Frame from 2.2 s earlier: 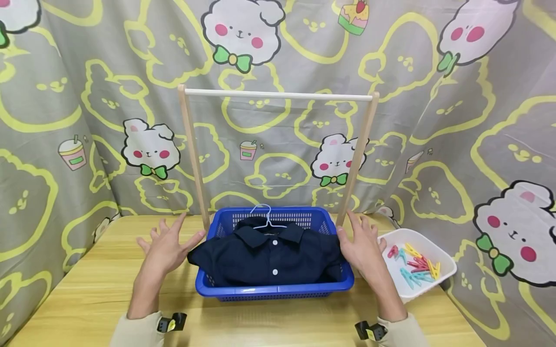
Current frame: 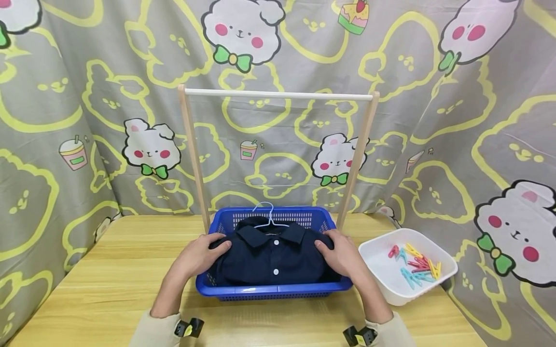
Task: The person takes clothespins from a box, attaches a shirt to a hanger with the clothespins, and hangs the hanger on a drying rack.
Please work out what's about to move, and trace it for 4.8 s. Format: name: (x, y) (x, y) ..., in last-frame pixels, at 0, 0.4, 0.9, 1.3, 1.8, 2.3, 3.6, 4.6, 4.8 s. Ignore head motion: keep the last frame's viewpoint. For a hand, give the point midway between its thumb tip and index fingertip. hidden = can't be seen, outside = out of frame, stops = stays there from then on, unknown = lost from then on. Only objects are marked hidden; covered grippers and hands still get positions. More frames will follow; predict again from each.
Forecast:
navy collared shirt: (274, 256) (274, 256) (273, 253) (274, 251) (275, 247) (276, 246) (278, 245) stops
light blue wire hanger: (271, 221) (271, 219) (271, 211) (273, 204) (276, 194) (279, 192) (283, 189) (287, 188) (287, 188)
left hand: (227, 242) (226, 239) (225, 232) (224, 227) (220, 223) (220, 222) (217, 228) (221, 226) (221, 225)
right hand: (322, 239) (322, 238) (323, 233) (326, 228) (330, 224) (332, 225) (338, 223) (341, 220) (342, 220)

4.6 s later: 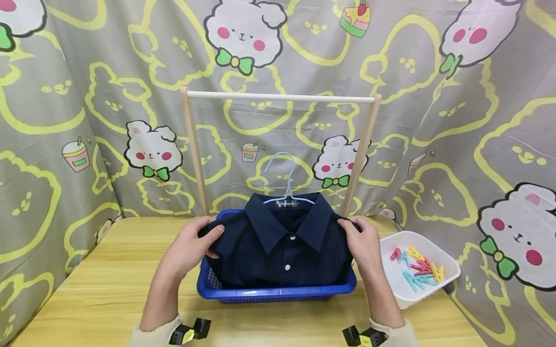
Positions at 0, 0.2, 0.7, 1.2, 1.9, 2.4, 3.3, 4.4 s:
light blue wire hanger: (288, 190) (289, 190) (289, 189) (289, 190) (286, 190) (285, 190) (279, 187) (277, 188)
left hand: (222, 228) (223, 227) (218, 230) (216, 231) (216, 227) (214, 228) (210, 226) (208, 226)
right hand: (343, 222) (343, 222) (344, 223) (343, 223) (339, 224) (340, 222) (358, 204) (393, 236)

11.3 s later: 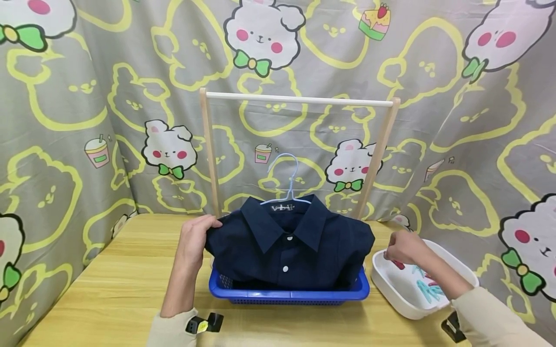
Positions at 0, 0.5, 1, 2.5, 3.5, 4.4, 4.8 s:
red clothespin: (397, 262) (388, 239) (369, 213) (309, 199) (280, 197) (254, 195) (244, 198)
right hand: (391, 256) (384, 236) (366, 216) (304, 193) (274, 191) (251, 194) (241, 198)

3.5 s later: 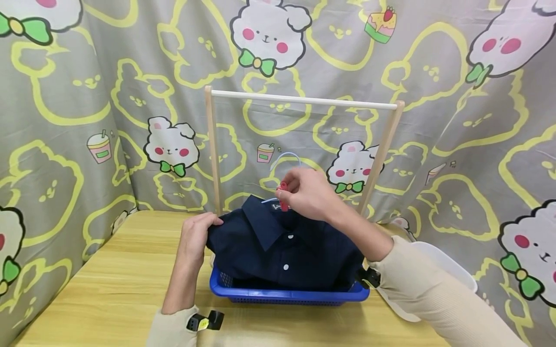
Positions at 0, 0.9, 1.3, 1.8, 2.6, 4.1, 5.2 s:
red clothespin: (284, 197) (258, 194) (248, 198) (243, 200) (241, 202) stops
right hand: (279, 191) (256, 193) (246, 198) (242, 199) (241, 201) (237, 204) (236, 202)

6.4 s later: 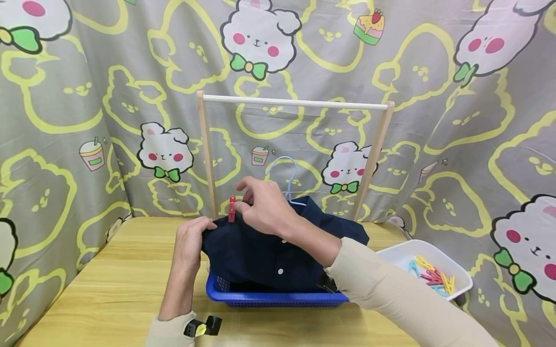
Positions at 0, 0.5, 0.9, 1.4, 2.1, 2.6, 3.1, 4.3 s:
right hand: (234, 197) (250, 197) (265, 197) (283, 196) (307, 192) (328, 193) (350, 200) (396, 226)

